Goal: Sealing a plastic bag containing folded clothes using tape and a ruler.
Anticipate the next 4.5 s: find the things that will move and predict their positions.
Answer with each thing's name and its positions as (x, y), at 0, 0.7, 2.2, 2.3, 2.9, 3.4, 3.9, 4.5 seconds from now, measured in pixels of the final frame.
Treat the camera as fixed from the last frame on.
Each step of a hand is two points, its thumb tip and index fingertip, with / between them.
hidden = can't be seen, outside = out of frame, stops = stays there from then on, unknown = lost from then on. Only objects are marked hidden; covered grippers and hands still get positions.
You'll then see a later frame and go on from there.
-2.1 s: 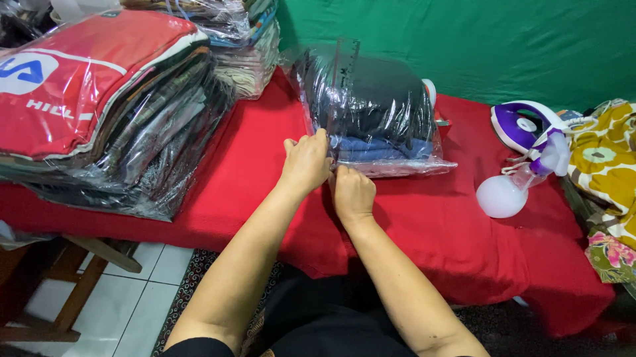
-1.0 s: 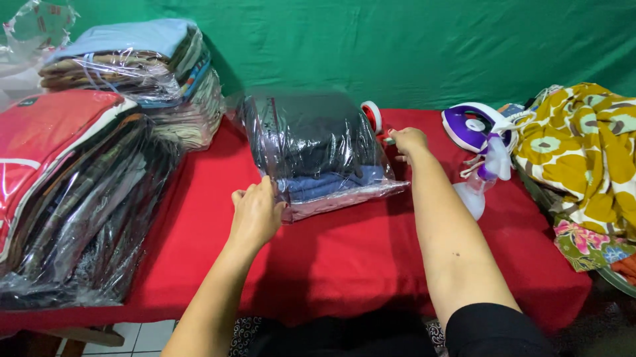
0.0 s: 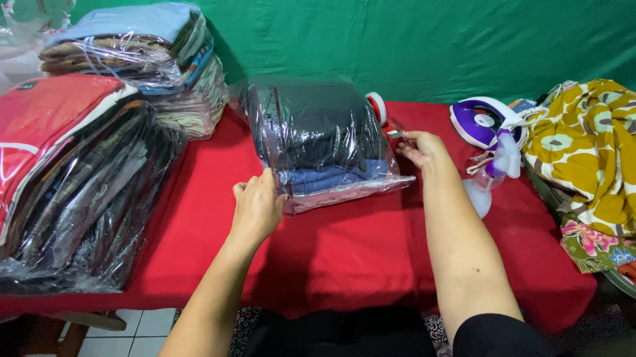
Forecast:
clear plastic bag of folded black and blue clothes: (318, 145) (315, 136) (318, 134) (317, 135) (311, 139) (298, 132) (291, 131) (274, 129)
clear plastic ruler: (271, 136) (277, 129) (278, 133) (275, 126) (405, 120) (365, 150) (404, 175) (469, 147)
left hand: (284, 198)/(272, 180) (277, 190)/(272, 177) (294, 201)/(274, 192) (293, 201)/(275, 194) (296, 207)/(268, 188) (257, 184)/(231, 166) (367, 210)/(344, 179) (307, 211)/(304, 209)
right hand: (406, 133)/(404, 134) (384, 157)/(383, 158) (279, 169)/(277, 162) (277, 166)/(277, 161) (401, 138)/(405, 142) (358, 196)/(365, 198) (391, 185)/(385, 189) (422, 169)/(419, 163)

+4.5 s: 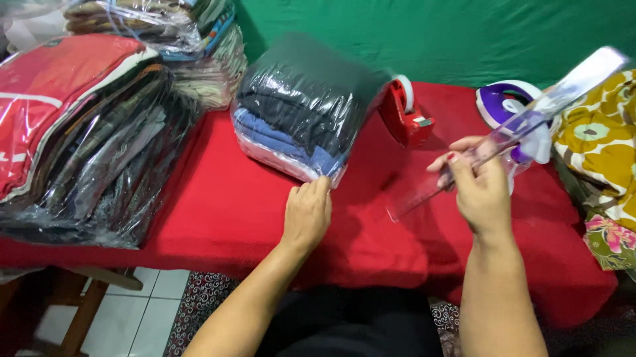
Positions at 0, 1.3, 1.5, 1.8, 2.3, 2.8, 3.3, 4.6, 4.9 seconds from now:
clear plastic ruler: (507, 136) (363, 112) (366, 119) (365, 121) (359, 125) (350, 120) (357, 125) (338, 123) (343, 112)
left hand: (330, 192)/(327, 189) (335, 193)/(327, 201) (331, 190)/(320, 195) (330, 191)/(330, 186) (322, 183)/(322, 177) (318, 179)/(321, 173) (322, 178)/(323, 176) (318, 174)/(307, 163) (241, 113)/(219, 107)
right hand: (453, 156)/(450, 150) (323, 159)/(354, 152) (324, 158)/(352, 159) (336, 149)/(332, 153) (325, 172)/(337, 162) (325, 156)/(319, 150) (325, 170)/(329, 164) (310, 157)/(334, 154) (317, 152)/(338, 150)

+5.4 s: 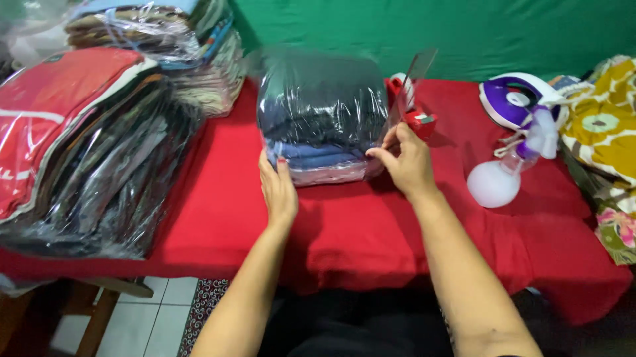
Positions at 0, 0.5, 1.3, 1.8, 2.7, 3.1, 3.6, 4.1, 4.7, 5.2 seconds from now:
clear plastic ruler: (406, 102) (419, 90) (406, 78) (412, 79) (414, 76) (412, 79) (413, 77) (407, 75) (403, 73) (402, 73)
left hand: (280, 159)/(266, 147) (390, 203)/(403, 174) (391, 167)/(394, 157) (398, 165)/(399, 160) (403, 153)/(398, 150) stops
right hand: (369, 148)/(391, 142) (401, 138)/(412, 124) (447, 108)/(437, 112) (411, 122)/(412, 128) (417, 140)/(415, 143) (420, 149)/(419, 152) (399, 165)/(400, 160) (397, 156)/(404, 149) (396, 164)/(398, 164) (399, 159)/(404, 161)

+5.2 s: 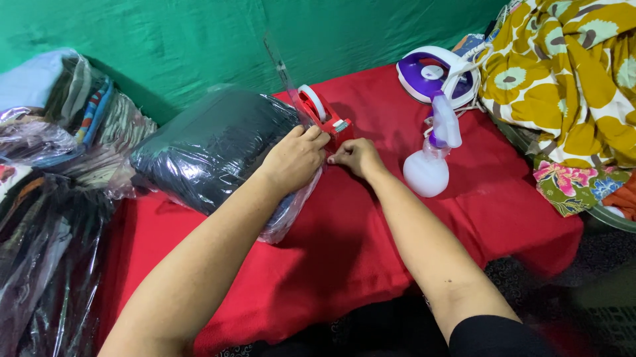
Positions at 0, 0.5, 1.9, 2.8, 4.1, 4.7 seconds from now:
right hand: (331, 162)/(337, 162) (355, 139)/(348, 141) (325, 165)/(321, 170) (350, 108)/(343, 110) (349, 143)/(347, 144) (319, 161)/(325, 169)

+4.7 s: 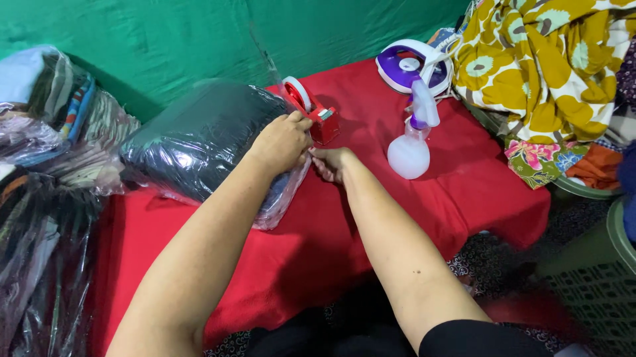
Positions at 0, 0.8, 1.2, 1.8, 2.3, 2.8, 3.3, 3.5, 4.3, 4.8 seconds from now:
right hand: (311, 151)/(317, 159) (317, 172)/(315, 141) (328, 101)/(331, 110) (332, 99)/(330, 103) (337, 131)/(335, 133) (311, 143)/(312, 152) (310, 159)/(309, 172) (329, 142)/(326, 132) (324, 102)/(327, 104) (323, 101)/(323, 103)

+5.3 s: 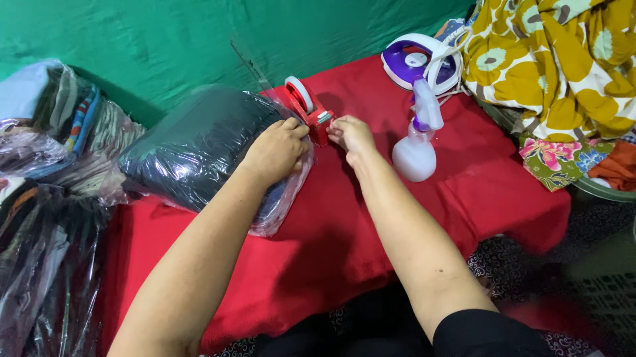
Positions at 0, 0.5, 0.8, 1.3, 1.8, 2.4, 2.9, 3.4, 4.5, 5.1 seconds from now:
clear plastic bag of folded black and blue clothes: (212, 152) (211, 155) (213, 155) (215, 153) (211, 153) (212, 156) (217, 158) (219, 159) (224, 167) (211, 184)
clear plastic ruler: (267, 87) (267, 89) (274, 91) (273, 90) (273, 86) (282, 83) (273, 85) (265, 72) (335, 132) (338, 174)
left hand: (297, 164)/(299, 153) (297, 165)/(301, 152) (298, 167)/(304, 155) (299, 165)/(304, 151) (297, 165)/(300, 153) (307, 160)/(304, 145) (314, 189)/(314, 155) (313, 189)/(317, 158) (152, 131)/(143, 119) (154, 180)/(134, 165)
right hand: (335, 121)/(334, 122) (324, 143)/(322, 148) (310, 155)/(317, 169) (330, 147)/(331, 138) (339, 150)/(324, 149) (282, 113)/(283, 89) (273, 108)/(275, 97) (257, 79)/(263, 71) (322, 150)/(322, 148) (293, 202)/(294, 169)

